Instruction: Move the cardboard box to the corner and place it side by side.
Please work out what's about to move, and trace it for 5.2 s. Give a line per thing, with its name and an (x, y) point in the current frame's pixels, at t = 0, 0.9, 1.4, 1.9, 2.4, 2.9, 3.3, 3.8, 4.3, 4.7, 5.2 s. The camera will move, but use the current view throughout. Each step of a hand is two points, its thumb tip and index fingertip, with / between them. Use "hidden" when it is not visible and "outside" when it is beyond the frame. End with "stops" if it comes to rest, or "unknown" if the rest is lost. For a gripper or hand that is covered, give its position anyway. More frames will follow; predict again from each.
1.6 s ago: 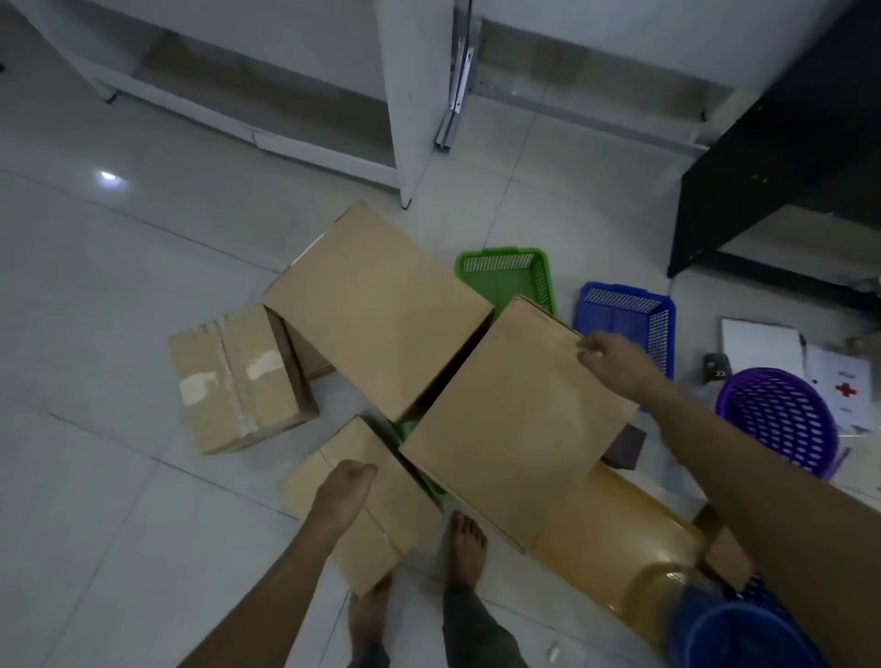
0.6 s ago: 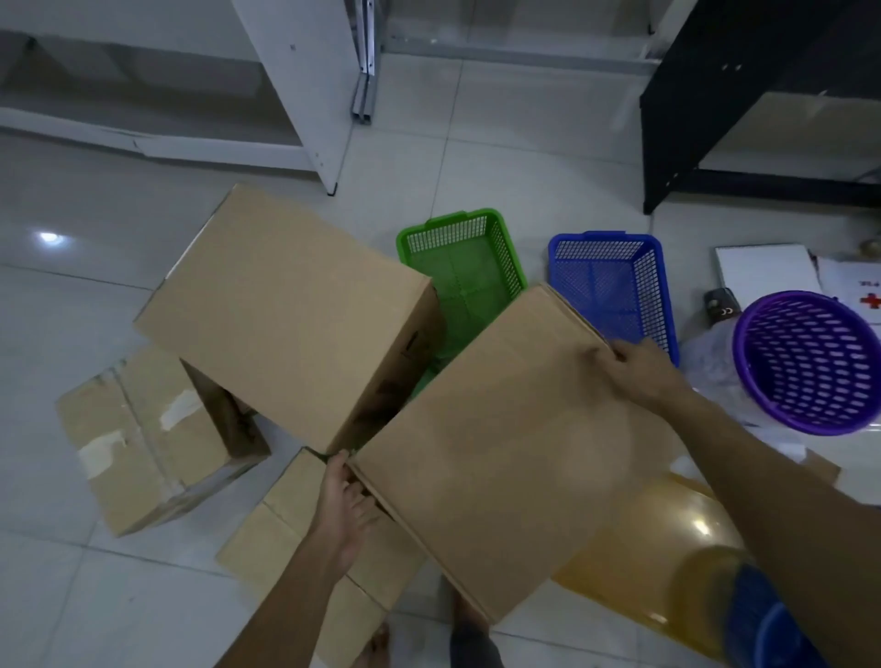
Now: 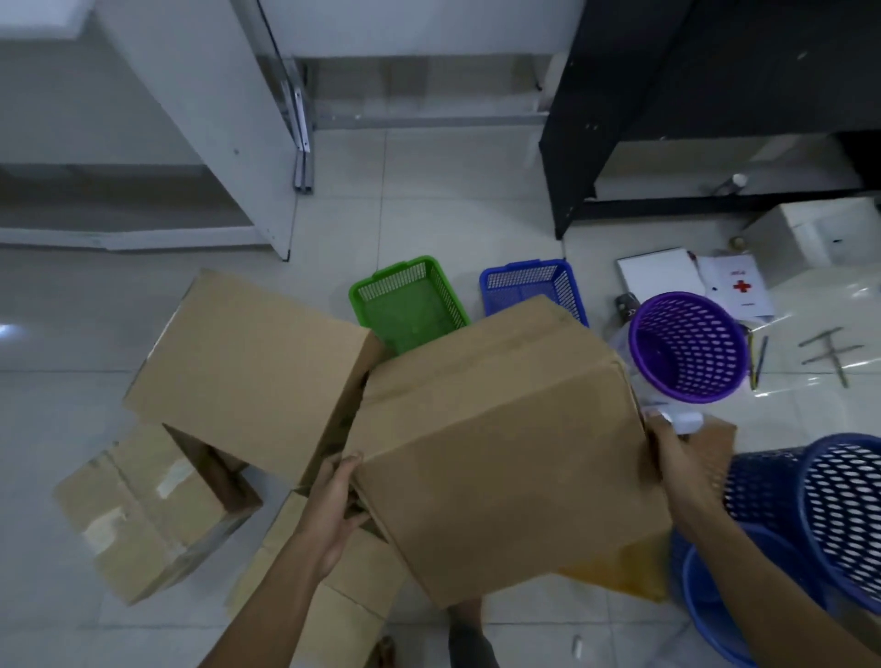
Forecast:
large cardboard box with brown tape: (507, 448) (540, 561) outside outside outside outside outside outside outside outside outside
left hand: (358, 453)/(360, 450) (291, 590)/(309, 579) outside outside outside outside unknown
right hand: (653, 409)/(641, 428) outside unknown

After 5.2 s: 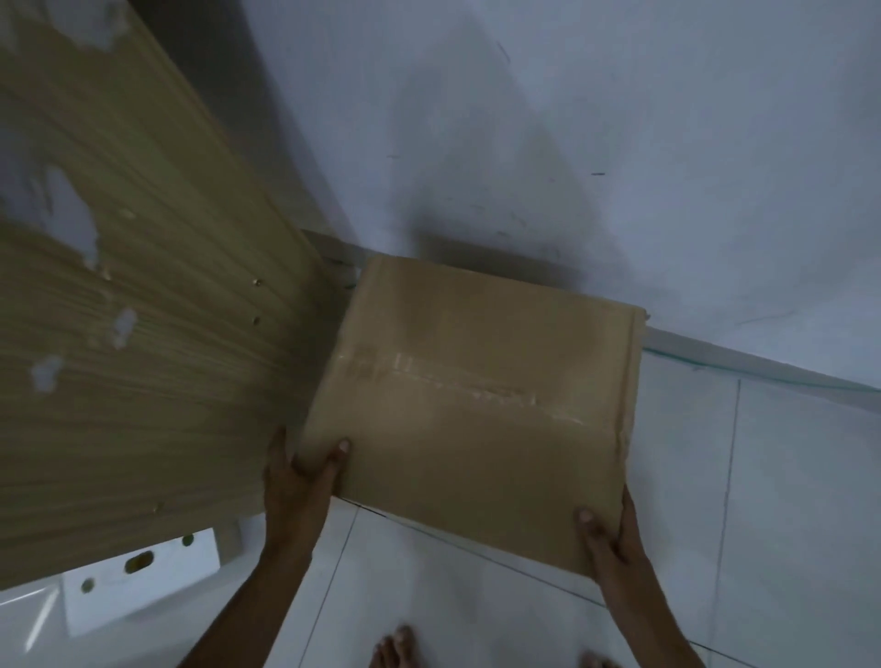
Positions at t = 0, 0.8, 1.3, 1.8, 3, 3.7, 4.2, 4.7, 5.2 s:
large cardboard box with brown tape: (475, 409) (438, 333) (435, 335) (436, 328) (407, 331) stops
left hand: (350, 443)/(288, 422) (310, 389)/(273, 371) (341, 405)/(321, 344) (360, 422)/(344, 369) unknown
right hand: (577, 510)/(605, 470) (517, 414)/(536, 378) (510, 414)/(520, 378) (488, 478)/(492, 405) unknown

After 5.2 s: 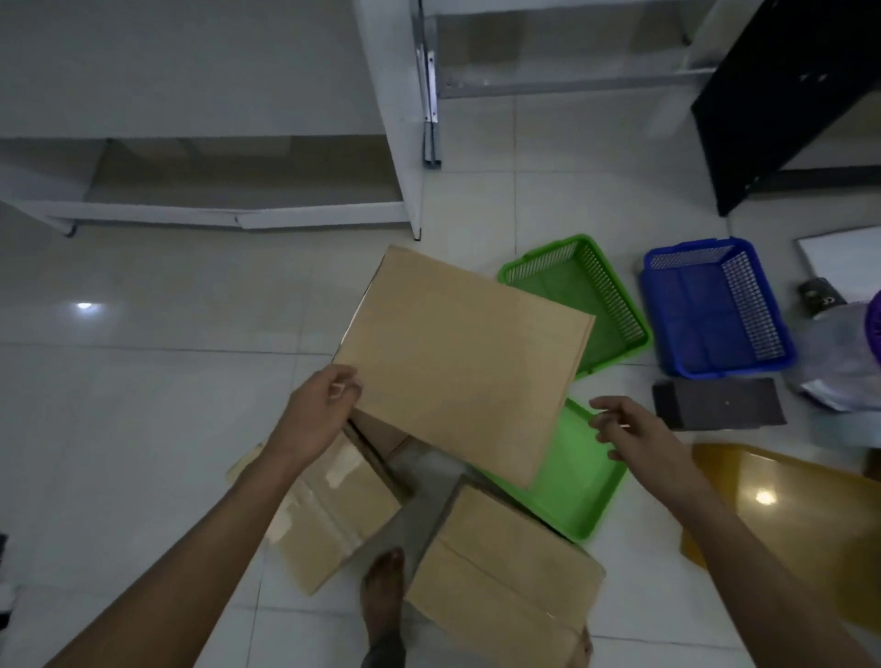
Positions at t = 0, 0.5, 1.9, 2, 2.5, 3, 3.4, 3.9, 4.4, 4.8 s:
large cardboard box with split seam: (461, 361) (458, 368) (737, 576) outside outside outside outside outside outside outside
left hand: (358, 381)/(359, 371) (357, 329)/(344, 309) (697, 411)/(727, 394) (805, 531)/(829, 537) outside outside unknown
right hand: (601, 421)/(588, 409) (547, 394)/(567, 384) outside outside unknown

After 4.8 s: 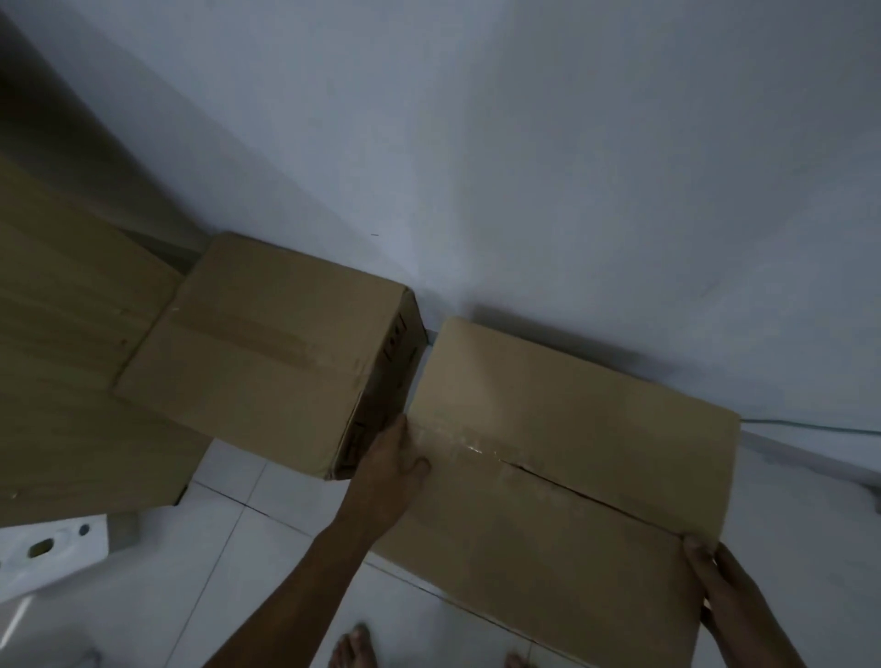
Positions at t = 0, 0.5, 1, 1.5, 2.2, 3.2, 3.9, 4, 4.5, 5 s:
large cardboard box with split seam: (557, 489) (533, 453) (514, 445) (514, 437) (506, 425) stops
left hand: (426, 454)/(403, 408) (421, 461)/(409, 402) (397, 477)/(394, 425) (392, 472)/(397, 429) (89, 530)/(129, 514) unknown
right hand: (688, 531)/(679, 512) (642, 490)/(632, 469) (601, 482)/(615, 459) (602, 477)/(631, 473) (480, 631)/outside unknown

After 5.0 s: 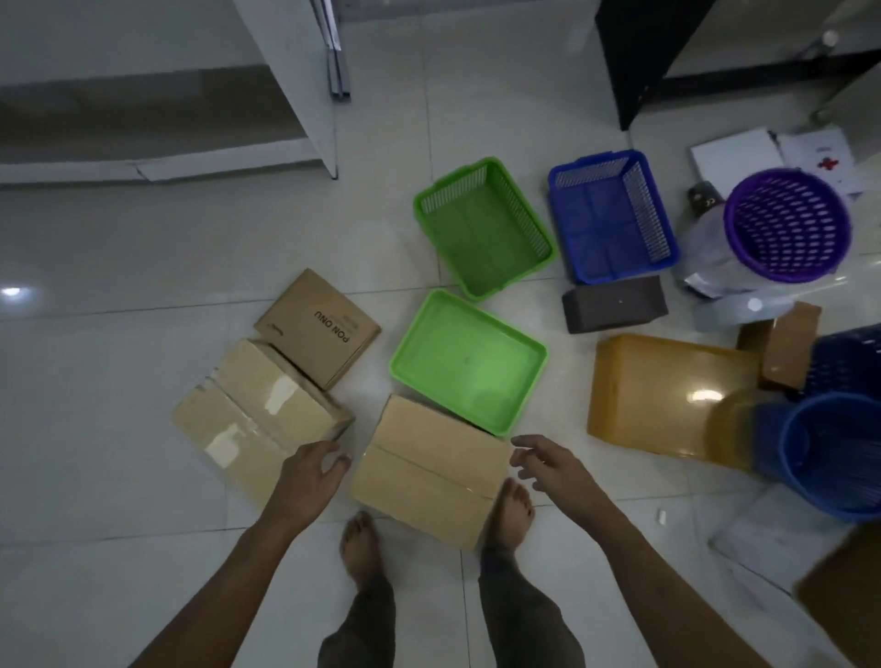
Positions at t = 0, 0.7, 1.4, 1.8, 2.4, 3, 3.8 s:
medium plain cardboard box: (431, 471) (428, 471) (425, 482) (483, 486) outside outside outside
left hand: (347, 459)/(341, 449) (389, 432)/(380, 424) (386, 443)/(374, 426) (422, 452)/(421, 415) outside outside outside
right hand: (520, 457)/(510, 448) (500, 463)/(508, 465) (506, 486)/(511, 479) (587, 521)/(603, 504) outside outside outside

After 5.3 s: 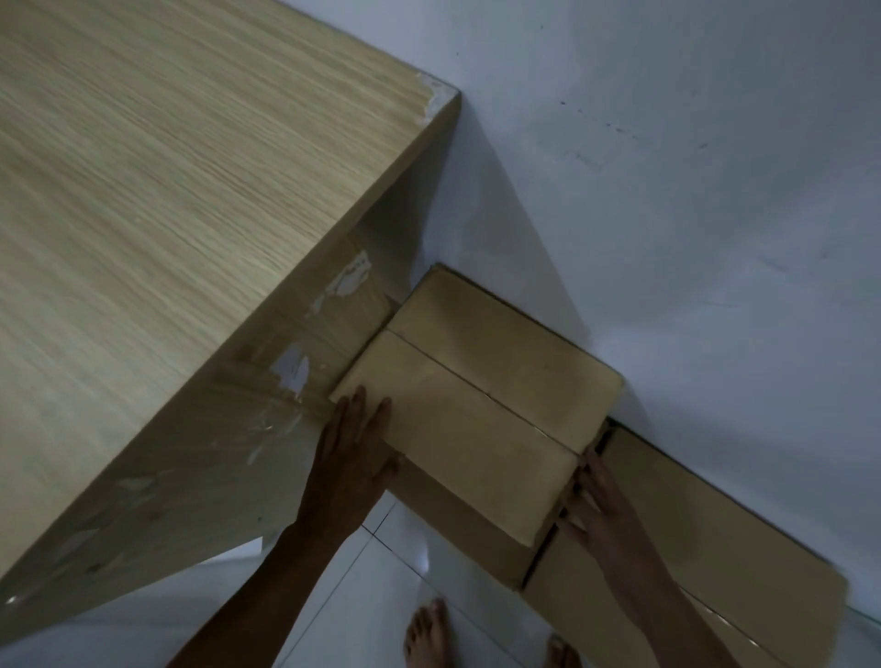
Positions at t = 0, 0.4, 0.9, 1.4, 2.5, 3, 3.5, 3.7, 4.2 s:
medium plain cardboard box: (479, 399) (475, 401) (497, 428) (480, 401) (474, 388) (464, 365) (464, 365) (464, 365) hidden
left hand: (405, 453)/(386, 402) (382, 429)/(348, 390) (394, 413)/(368, 391) (405, 408)/(356, 356) (422, 465)/(415, 417) outside unknown
right hand: (562, 489)/(578, 440) (560, 459)/(577, 429) (582, 485)/(598, 445) (560, 467)/(569, 433) (519, 522)/(533, 452) outside/(509, 613) unknown

